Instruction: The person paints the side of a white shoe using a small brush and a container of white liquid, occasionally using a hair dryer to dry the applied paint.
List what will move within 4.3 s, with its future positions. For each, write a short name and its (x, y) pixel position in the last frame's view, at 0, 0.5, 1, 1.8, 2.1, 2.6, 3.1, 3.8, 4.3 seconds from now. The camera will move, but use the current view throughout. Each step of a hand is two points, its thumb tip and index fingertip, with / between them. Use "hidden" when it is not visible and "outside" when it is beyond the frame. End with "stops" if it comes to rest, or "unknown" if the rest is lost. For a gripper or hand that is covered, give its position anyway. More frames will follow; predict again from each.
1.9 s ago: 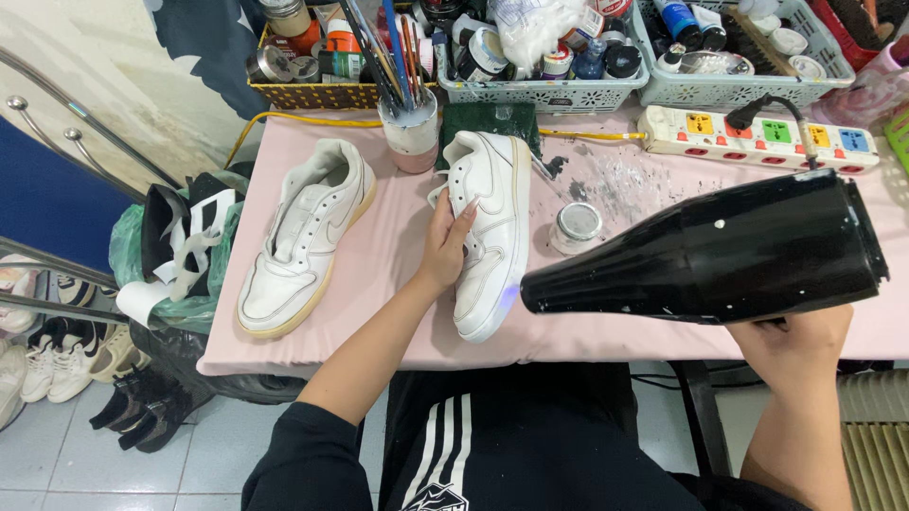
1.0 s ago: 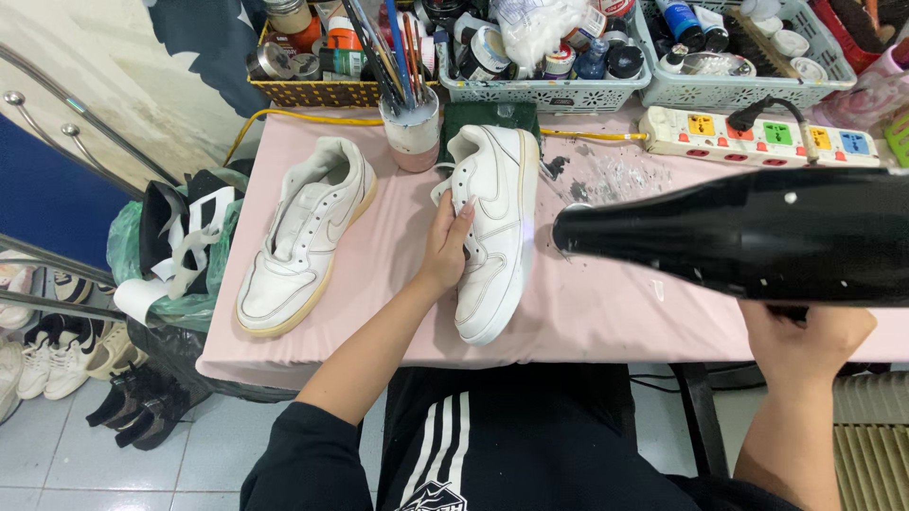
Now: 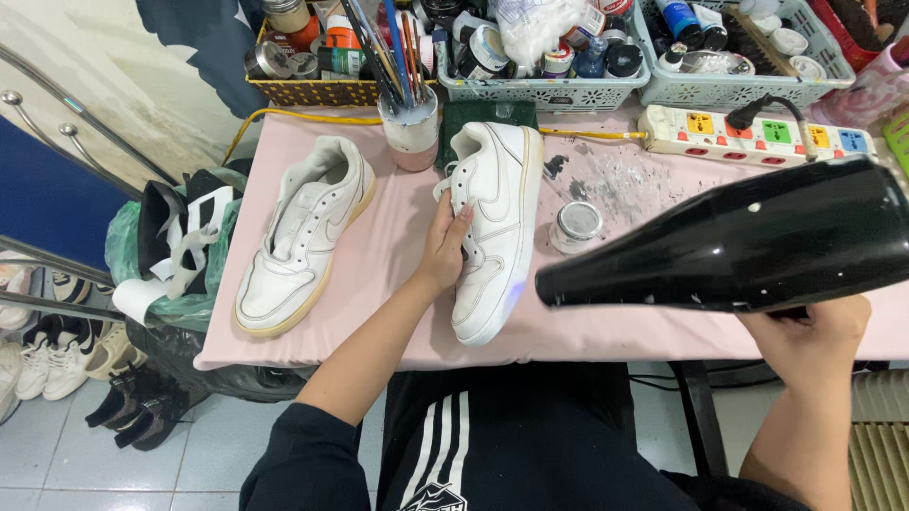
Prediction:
black hair dryer: (760, 244) (754, 215) (737, 155) (712, 170) stops
thin clear-handled paintbrush: (547, 173) (547, 173) (547, 173) (550, 171) (558, 176) (637, 154) (680, 193) (647, 204) (698, 232)
left hand: (466, 210)/(471, 182) (469, 208)/(478, 185) (504, 228)/(483, 190) (511, 231)/(488, 189) (501, 222)/(481, 184) (494, 221)/(477, 187) (493, 218)/(477, 188) (498, 223)/(482, 191) (499, 231)/(477, 200)
right hand: (733, 285)/(762, 276) (732, 269)/(757, 264) (717, 212)/(762, 195) (545, 191)/(555, 176) (556, 191)/(566, 168) (621, 161)/(617, 150) (683, 212)/(673, 183) (596, 213)/(599, 208) (664, 233)/(662, 239)

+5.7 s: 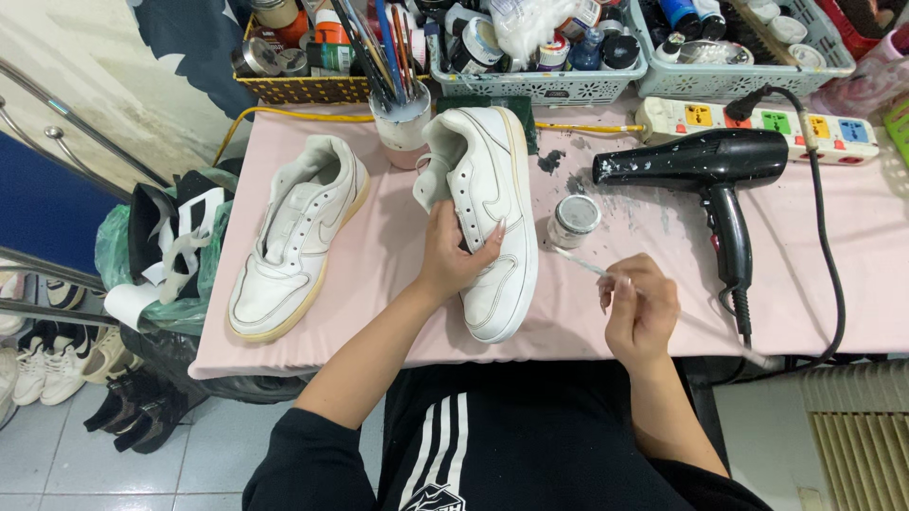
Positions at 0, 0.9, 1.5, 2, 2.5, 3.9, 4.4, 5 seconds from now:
white sneaker with partly white-painted sole: (490, 221) (488, 225) (492, 223) (493, 222) (492, 234) (474, 213) (476, 206) (478, 205)
thin clear-handled paintbrush: (658, 305) (627, 345) (655, 298) (658, 289) (646, 188) (685, 195) (662, 233) (623, 310)
left hand: (501, 234)/(477, 205) (498, 231)/(475, 200) (502, 236)/(479, 209) (502, 238)/(480, 207) (495, 224)/(477, 185) (477, 218)/(447, 172) (477, 226)/(447, 181) (482, 231)/(455, 189)
right hand: (622, 276)/(619, 275) (594, 323)/(587, 322) (616, 274)/(607, 274) (619, 262)/(619, 262) (605, 200)/(612, 198) (664, 189)/(660, 194) (637, 232)/(632, 234) (587, 293)/(579, 290)

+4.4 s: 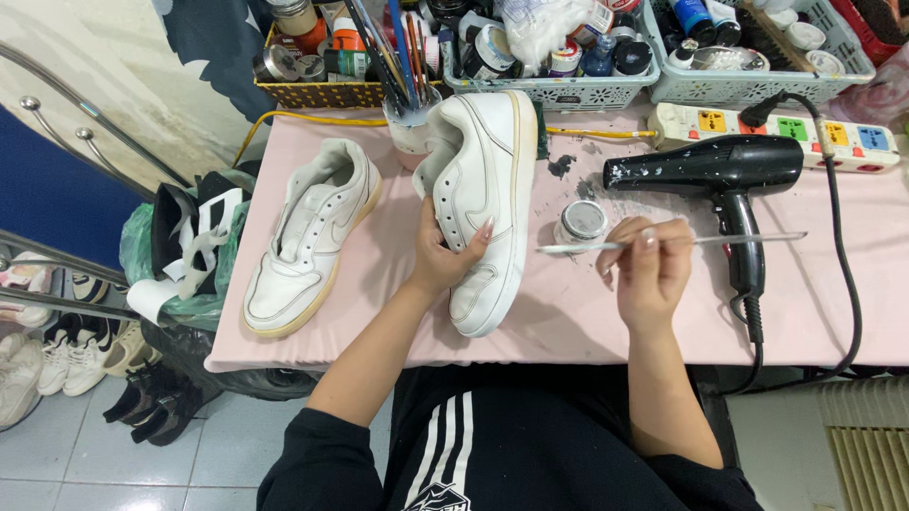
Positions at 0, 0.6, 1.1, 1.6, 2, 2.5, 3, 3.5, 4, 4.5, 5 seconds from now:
white sneaker with partly white-painted sole: (487, 210) (489, 209) (489, 210) (490, 209) (483, 209) (492, 210) (493, 211) (493, 218) (494, 223) (499, 224) (495, 231)
thin clear-handled paintbrush: (672, 241) (631, 317) (623, 327) (621, 334) (601, 372) (653, 304) (649, 276) (638, 276) (631, 271) (632, 272) (693, 196)
left hand: (488, 230)/(459, 185) (492, 234)/(467, 193) (491, 232)/(466, 189) (492, 231)/(465, 186) (488, 224)/(464, 188) (493, 232)/(471, 188) (495, 235)/(473, 194) (490, 232)/(465, 187) (489, 228)/(465, 186) (493, 232)/(470, 187) (483, 211)/(470, 183)
right hand: (647, 239)/(642, 241) (595, 299)/(587, 295) (585, 309)/(572, 308) (587, 313)/(580, 314) (559, 337)/(556, 336) (617, 274)/(612, 267) (617, 249)/(614, 250) (603, 256)/(599, 259) (601, 245)/(597, 256) (599, 241)/(597, 246) (670, 189)/(668, 197)

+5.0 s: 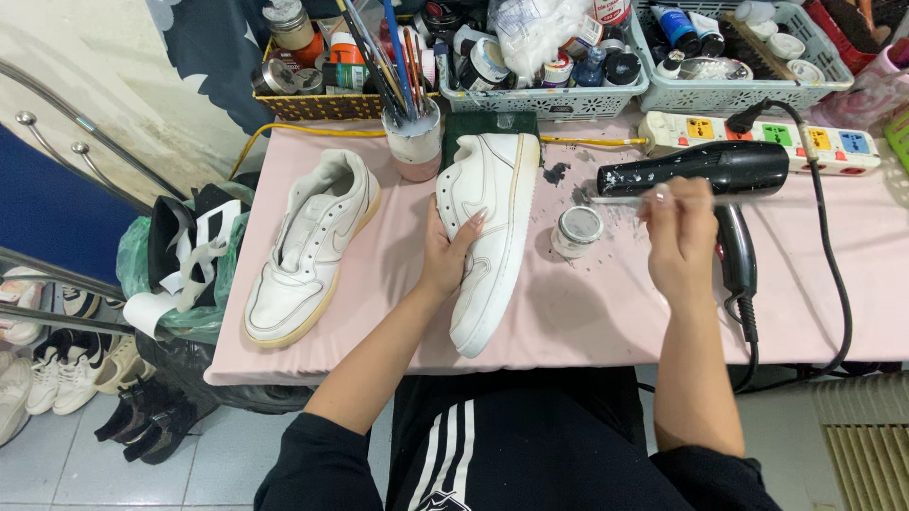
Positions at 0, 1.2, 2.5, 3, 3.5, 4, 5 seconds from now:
white sneaker with partly white-painted sole: (491, 238) (486, 246) (496, 224) (495, 211) stops
thin clear-handled paintbrush: (682, 200) (621, 199) (642, 205) (697, 263) (650, 318) (650, 299) (631, 268)
left hand: (480, 218)/(466, 192) (483, 209)/(473, 185) (494, 200)/(491, 184) (495, 219)/(494, 199) stops
right hand: (659, 194)/(658, 202) (591, 214)/(599, 217) (620, 215)/(629, 219) (626, 247)/(647, 243) (587, 272)/(600, 275) (590, 260)/(603, 261) (582, 238)/(599, 241)

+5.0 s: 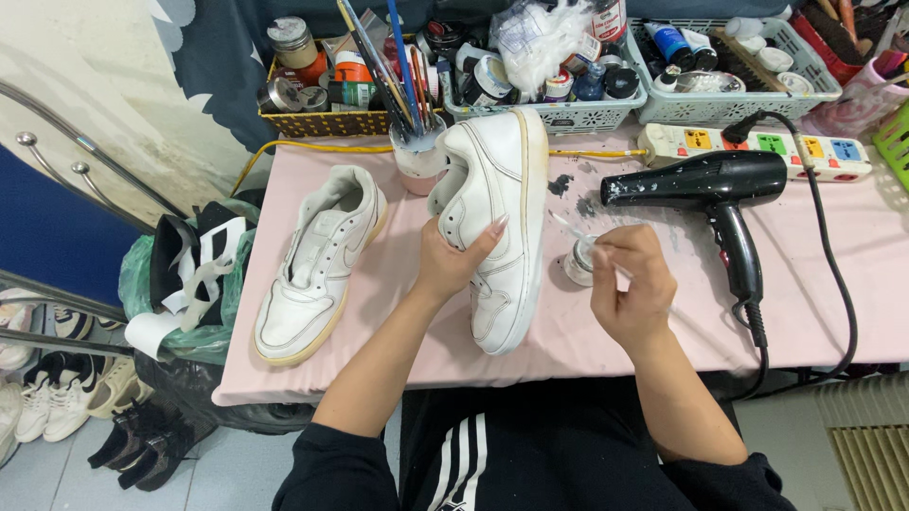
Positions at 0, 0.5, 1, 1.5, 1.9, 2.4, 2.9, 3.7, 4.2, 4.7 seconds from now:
white sneaker with partly white-painted sole: (500, 226) (498, 227) (498, 226) (496, 252) (489, 273) (475, 285) (479, 289) stops
thin clear-handled paintbrush: (639, 277) (626, 298) (616, 303) (729, 233) (648, 228) (679, 241) (644, 322) (626, 328) (646, 326) (673, 233)
left hand: (496, 229)/(498, 210) (497, 227)/(498, 209) (497, 225)/(496, 206) (496, 217)/(495, 205) (501, 240)/(502, 229) (498, 264)/(505, 243) (506, 272)/(507, 262) (505, 271)/(509, 259) stops
right hand: (590, 249)/(607, 251) (574, 251)/(593, 256) (567, 256)/(578, 262) (684, 214)/(694, 229) (611, 236)/(623, 239) (639, 232)/(651, 245) (598, 302)/(614, 303) (575, 307)/(588, 312) (595, 302)/(608, 305) (638, 234)/(653, 238)

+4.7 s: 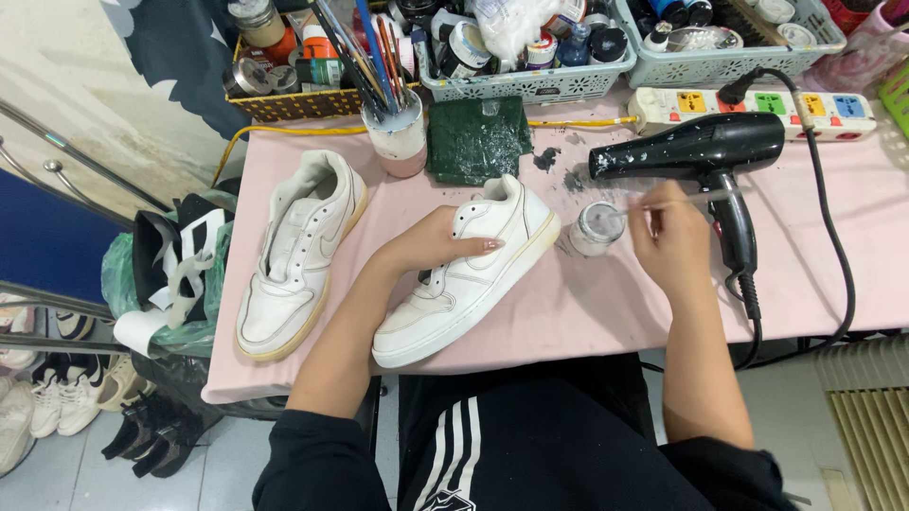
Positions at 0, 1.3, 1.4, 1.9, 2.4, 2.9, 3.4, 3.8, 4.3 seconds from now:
thin clear-handled paintbrush: (668, 203) (638, 308) (635, 309) (634, 300) (642, 306) (630, 319) (629, 314) (622, 293) (624, 287)
right hand: (631, 206)/(646, 209) (587, 278)/(601, 284) (588, 285)/(602, 286) (590, 278)/(603, 281) (594, 280)/(605, 283) (580, 287)/(592, 291) (576, 286)/(589, 293) (576, 274)/(587, 280) (572, 270)/(587, 276)

